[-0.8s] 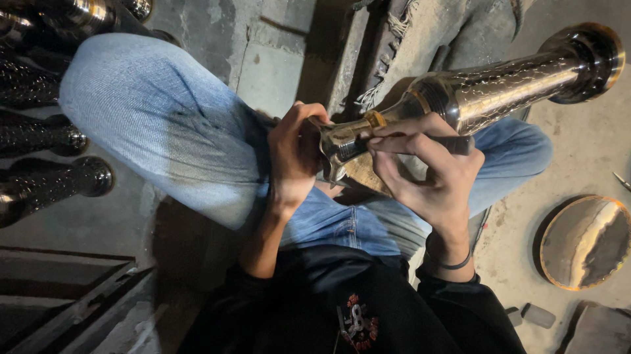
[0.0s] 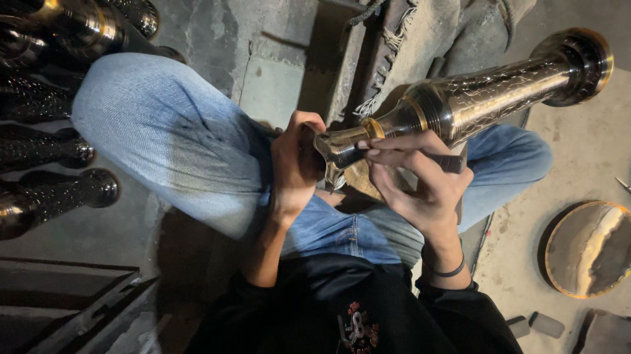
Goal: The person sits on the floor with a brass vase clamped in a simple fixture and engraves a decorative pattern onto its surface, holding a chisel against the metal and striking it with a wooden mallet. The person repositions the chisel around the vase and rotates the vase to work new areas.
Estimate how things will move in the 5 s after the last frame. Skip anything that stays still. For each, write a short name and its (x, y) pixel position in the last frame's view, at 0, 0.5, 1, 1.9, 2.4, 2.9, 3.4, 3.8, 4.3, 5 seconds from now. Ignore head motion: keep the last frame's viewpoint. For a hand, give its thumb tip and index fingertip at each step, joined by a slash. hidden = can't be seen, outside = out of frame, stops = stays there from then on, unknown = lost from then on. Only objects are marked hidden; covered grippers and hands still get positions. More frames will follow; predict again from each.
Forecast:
engraved black and brass vase: (465, 105) (465, 106) (458, 105) (455, 108) (451, 113) (448, 115) (452, 115) (454, 111) (456, 100) (454, 87)
slim steel engraving chisel: (412, 156) (422, 166) (422, 147) (471, 177) (476, 276) hidden hidden hidden hidden hidden
left hand: (320, 132)/(319, 126) (314, 127)/(318, 125) (306, 125)/(318, 129) (310, 131)/(316, 128) (323, 141)/(314, 130) (321, 142)/(312, 130) (325, 143)/(315, 121) (322, 140)/(318, 105) outside (202, 115)/(210, 109)
right hand: (372, 159)/(378, 154) (379, 164)/(387, 158) (435, 145)/(435, 130) (463, 176)/(571, 139) (466, 274)/(480, 261) (427, 218)/(447, 192) (502, 210)/(523, 193) (429, 178)/(511, 138) (391, 132)/(440, 73) (400, 120)/(449, 60)

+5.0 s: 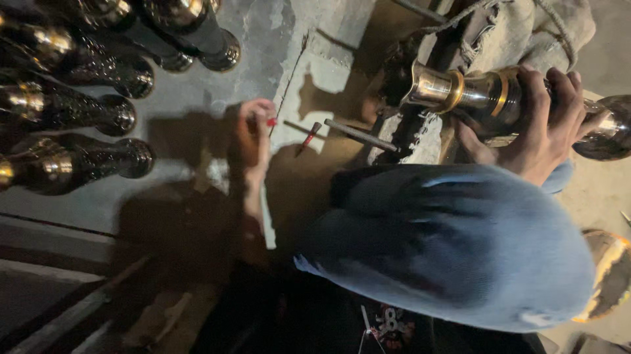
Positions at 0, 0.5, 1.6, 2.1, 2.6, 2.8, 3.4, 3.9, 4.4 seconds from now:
engraved black and brass vase: (523, 104) (525, 107) (530, 131) (532, 130) (525, 133) (523, 132) (523, 134) (536, 128) (540, 126)
slim steel engraving chisel: hidden hidden hidden hidden hidden hidden hidden (618, 186) (512, 167)
left hand: (262, 100)/(269, 95) (233, 99)/(239, 96) (125, 202)/(42, 200) (411, 175)/(396, 93) (388, 157)/(395, 91) (386, 155)/(394, 91) (382, 152)/(398, 88) (393, 183)/(414, 124) (390, 189)/(418, 128)
right hand: (460, 129)/(522, 80) (453, 130)/(524, 81) (464, 162)/(514, 110) (504, 76)/(521, 67) (482, 85)/(485, 69) (490, 87)/(484, 74) (500, 79)/(492, 73) outside (490, 169)/(493, 171)

